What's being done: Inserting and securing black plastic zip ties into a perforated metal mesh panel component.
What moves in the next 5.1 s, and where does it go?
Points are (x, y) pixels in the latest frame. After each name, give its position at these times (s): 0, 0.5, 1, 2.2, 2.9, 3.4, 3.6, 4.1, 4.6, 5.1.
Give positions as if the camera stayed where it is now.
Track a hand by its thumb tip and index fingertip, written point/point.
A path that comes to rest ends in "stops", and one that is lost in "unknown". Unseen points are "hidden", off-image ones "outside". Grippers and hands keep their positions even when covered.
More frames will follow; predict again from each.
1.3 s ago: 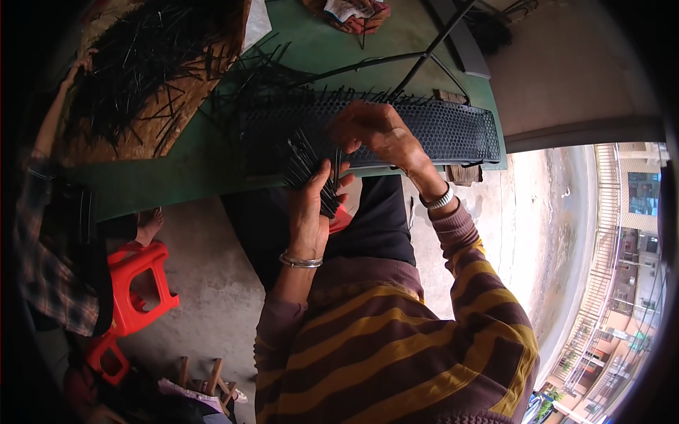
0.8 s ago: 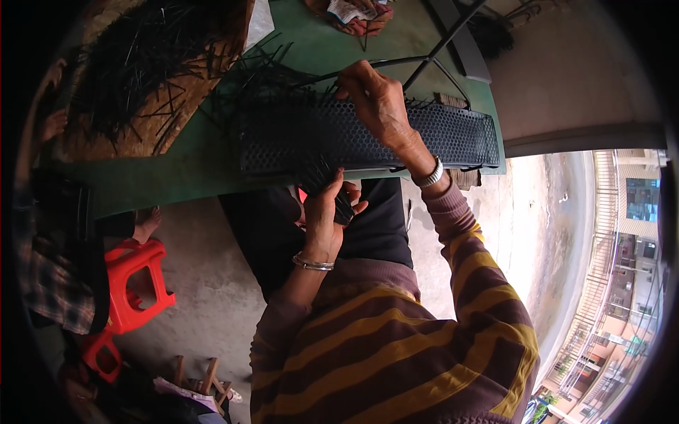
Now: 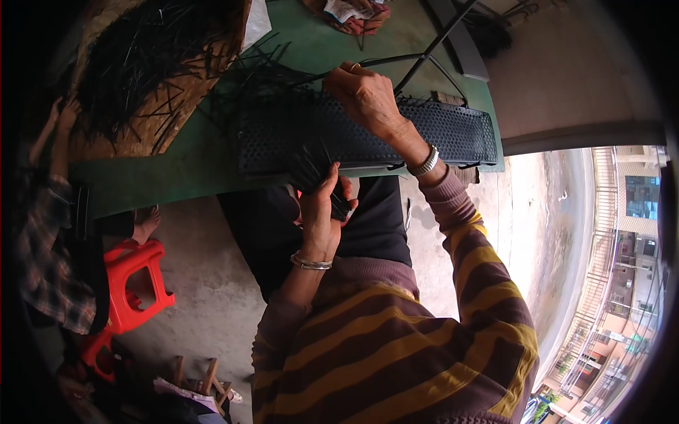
bundle of black zip ties: (321, 180) (318, 179) (318, 176) (323, 177) (325, 172) (328, 177) (324, 179) (329, 168) (332, 180) (332, 171)
left hand: (333, 165)/(341, 169) (332, 162)/(337, 166) (335, 163)/(335, 166) (344, 162)/(345, 171) (342, 160)/(343, 168) (346, 164)/(348, 176) (341, 165)/(344, 179) (349, 162)/(351, 170) stops
right hand: (329, 89)/(329, 84) (332, 103)/(330, 95) (362, 93)/(360, 91) (372, 86)/(367, 84) (349, 99)/(344, 86) (377, 82)/(378, 80) (363, 85)/(363, 82) (354, 125)/(351, 118) (374, 86)/(377, 84) (371, 83)/(372, 83)

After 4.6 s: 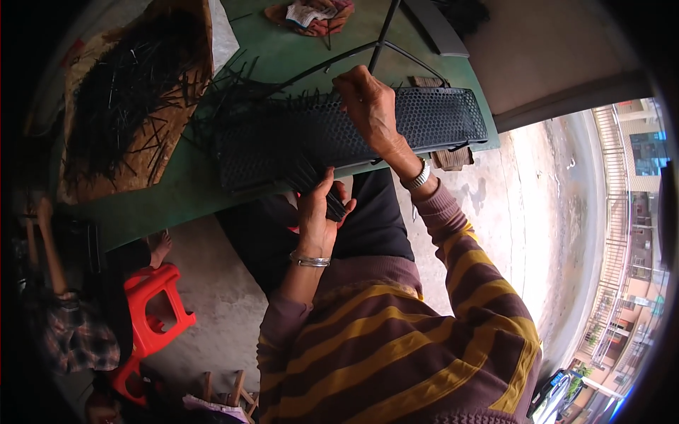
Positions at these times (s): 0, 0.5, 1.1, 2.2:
right hand: (339, 84)/(342, 81) (336, 82)/(337, 82) (323, 100)/(326, 96) (346, 78)/(346, 76)

